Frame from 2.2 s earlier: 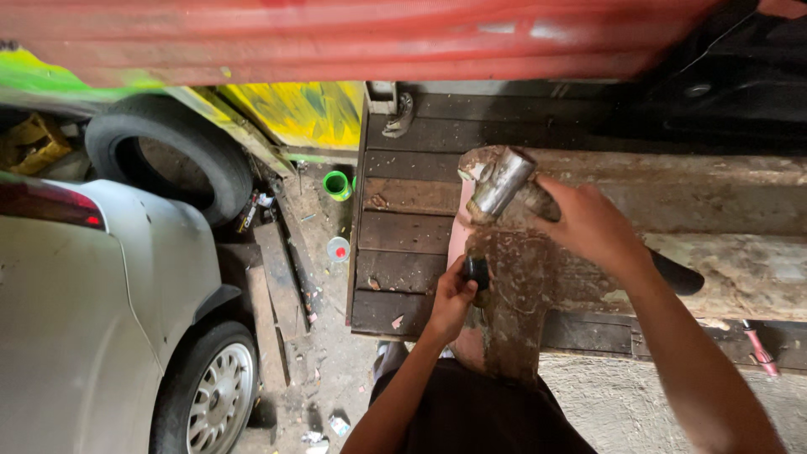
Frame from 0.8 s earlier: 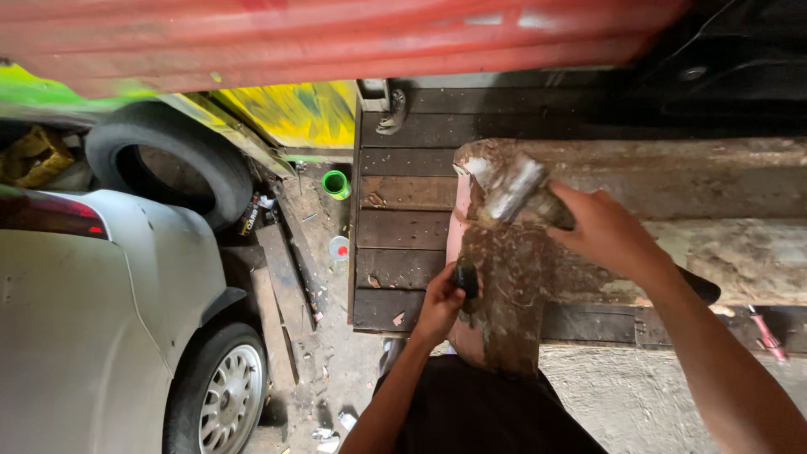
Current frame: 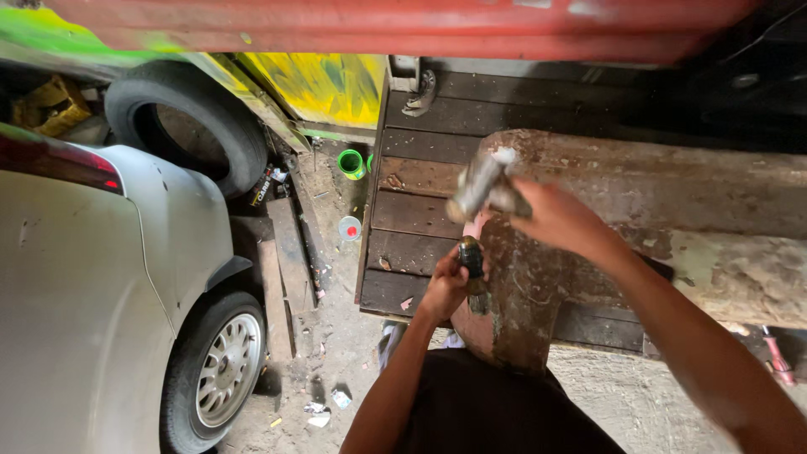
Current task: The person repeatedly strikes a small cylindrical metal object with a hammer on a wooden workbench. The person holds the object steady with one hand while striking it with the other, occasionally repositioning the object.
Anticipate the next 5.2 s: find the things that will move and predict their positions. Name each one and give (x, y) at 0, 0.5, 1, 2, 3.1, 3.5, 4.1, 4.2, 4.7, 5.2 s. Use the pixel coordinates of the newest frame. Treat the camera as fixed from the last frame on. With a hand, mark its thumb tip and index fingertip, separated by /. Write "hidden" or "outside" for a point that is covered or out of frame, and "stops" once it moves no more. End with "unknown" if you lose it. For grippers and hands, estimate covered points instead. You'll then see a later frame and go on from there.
steel-headed hammer with black handle: (514, 202) (531, 211) (524, 230) (553, 173) (534, 262) (534, 322) (515, 361) (512, 364) (505, 365) (487, 348)
small chisel with black handle: (472, 262) (467, 262) (455, 260) (474, 267) (472, 275) (457, 276) (463, 287) (469, 290) (467, 285) (466, 280)
left hand: (477, 265)/(483, 243) (472, 257)/(479, 243) (476, 258)/(470, 255) (493, 269)/(487, 267) (488, 275)/(483, 257) (474, 292)/(470, 272) (469, 304)/(482, 289) (469, 310)/(483, 285) (474, 305)/(488, 286) (473, 299)/(489, 279)
right hand: (512, 221)/(507, 192) (529, 232)/(526, 186) (523, 252)/(522, 211) (543, 194)/(543, 159) (521, 277)/(536, 238) (514, 328)/(530, 299) (502, 368)/(529, 328) (493, 363)/(521, 326) (489, 359)/(498, 345) (476, 350)/(493, 340)

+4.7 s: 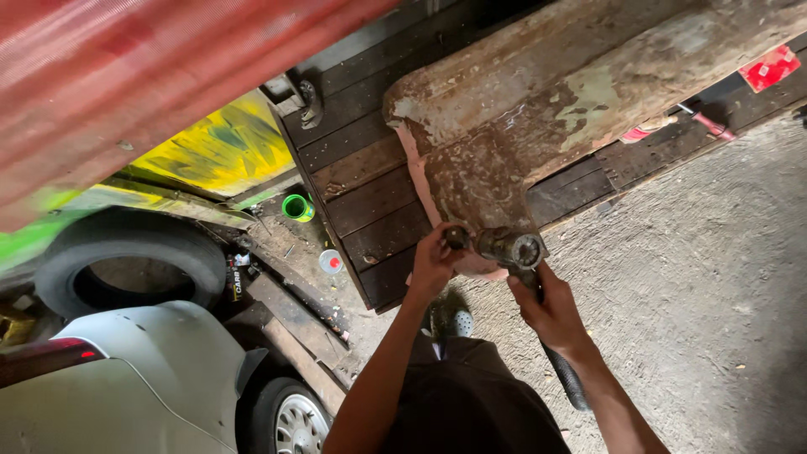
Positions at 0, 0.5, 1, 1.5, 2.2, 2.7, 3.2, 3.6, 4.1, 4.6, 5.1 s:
steel-headed hammer with black handle: (527, 277) (504, 274) (555, 282) (537, 267) (559, 269) (525, 272) (512, 269) (508, 275) (498, 296) (537, 318) (534, 288)
small chisel with black handle: (455, 238) (452, 236) (459, 241) (458, 238) (443, 242) (431, 248) (440, 261) (446, 256) (430, 254) (457, 255) (449, 254)
left hand: (472, 251)/(471, 227) (468, 247)/(469, 221) (475, 256)/(475, 232) (465, 246)/(469, 224) (455, 254)/(452, 232) (448, 260)/(438, 239) (457, 272)/(452, 254) (466, 265)/(463, 241) (446, 262)/(445, 244) (471, 265)/(470, 246) (461, 263)/(462, 244)
right hand: (511, 281)/(511, 266) (495, 281)/(504, 265) (545, 281)/(538, 275) (527, 270)/(530, 280) (546, 271)/(544, 273) (513, 273)/(516, 264) (503, 270)/(504, 273) (497, 283)/(498, 277) (488, 301)/(498, 290) (517, 312)/(513, 307) (523, 290)/(525, 291)

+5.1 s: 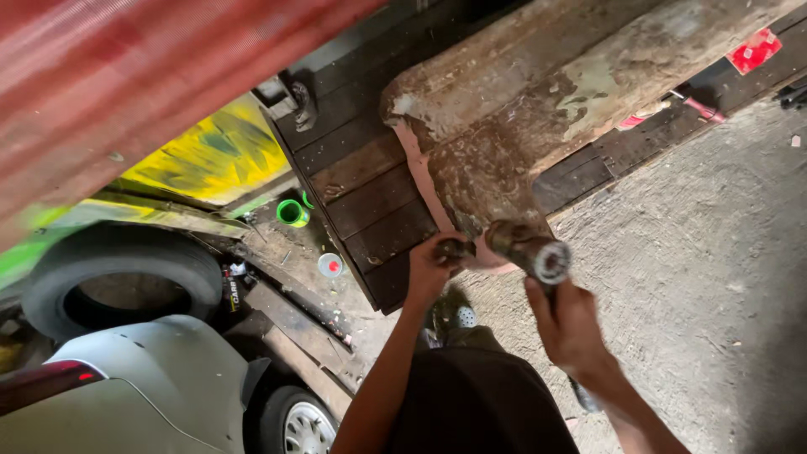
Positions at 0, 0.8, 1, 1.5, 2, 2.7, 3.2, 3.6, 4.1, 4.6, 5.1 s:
steel-headed hammer with black handle: (542, 280) (543, 291) (538, 292) (538, 286) (520, 273) (501, 276) (499, 284) (532, 284) (529, 288) (526, 281) (545, 314)
small chisel with black handle: (453, 251) (421, 260) (428, 248) (434, 240) (436, 244) (431, 235) (449, 237) (428, 249) (435, 240) (442, 251) (456, 246)
left hand: (465, 259)/(465, 240) (436, 267)/(432, 247) (444, 257)/(434, 235) (449, 250)/(444, 232) (447, 252)/(448, 234) (440, 235)/(442, 220) (458, 228)/(463, 217) (441, 257)/(441, 239) (445, 248)/(445, 232) (452, 259)/(455, 242) (469, 254)/(470, 236)
right hand: (531, 283)/(533, 283) (534, 297)/(538, 285) (527, 292)/(532, 282) (527, 287)/(529, 277) (509, 275)/(514, 268) (490, 278)/(499, 268) (484, 292)/(496, 302) (522, 287)/(529, 277) (516, 288)/(520, 282) (515, 282)/(520, 276) (522, 306)/(524, 282)

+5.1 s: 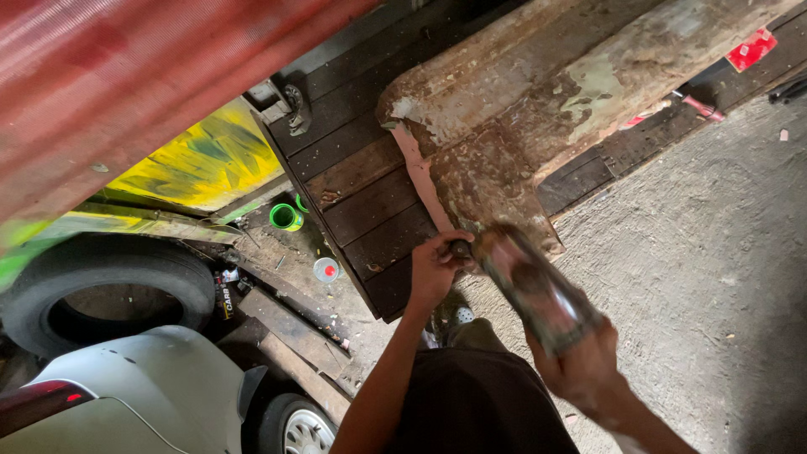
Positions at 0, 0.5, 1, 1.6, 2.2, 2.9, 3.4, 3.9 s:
steel-headed hammer with black handle: (552, 320) (520, 312) (531, 307) (512, 319) (513, 296) (515, 283) (477, 272) (502, 290)
small chisel with black handle: (456, 250) (421, 279) (432, 255) (446, 259) (430, 254) (433, 234) (438, 242) (421, 248)
left hand: (470, 257)/(471, 240) (432, 288)/(432, 265) (446, 265)/(443, 248) (452, 265)/(463, 249) (444, 264)/(440, 246) (441, 242)/(444, 225) (441, 248)/(452, 233) (431, 262)/(426, 242)
right hand: (528, 313)/(529, 288) (511, 320)/(523, 308) (522, 311)/(526, 306) (492, 323)/(496, 308) (503, 299)/(513, 289) (503, 281)/(509, 272) (475, 283)/(488, 269) (491, 295)/(504, 280)

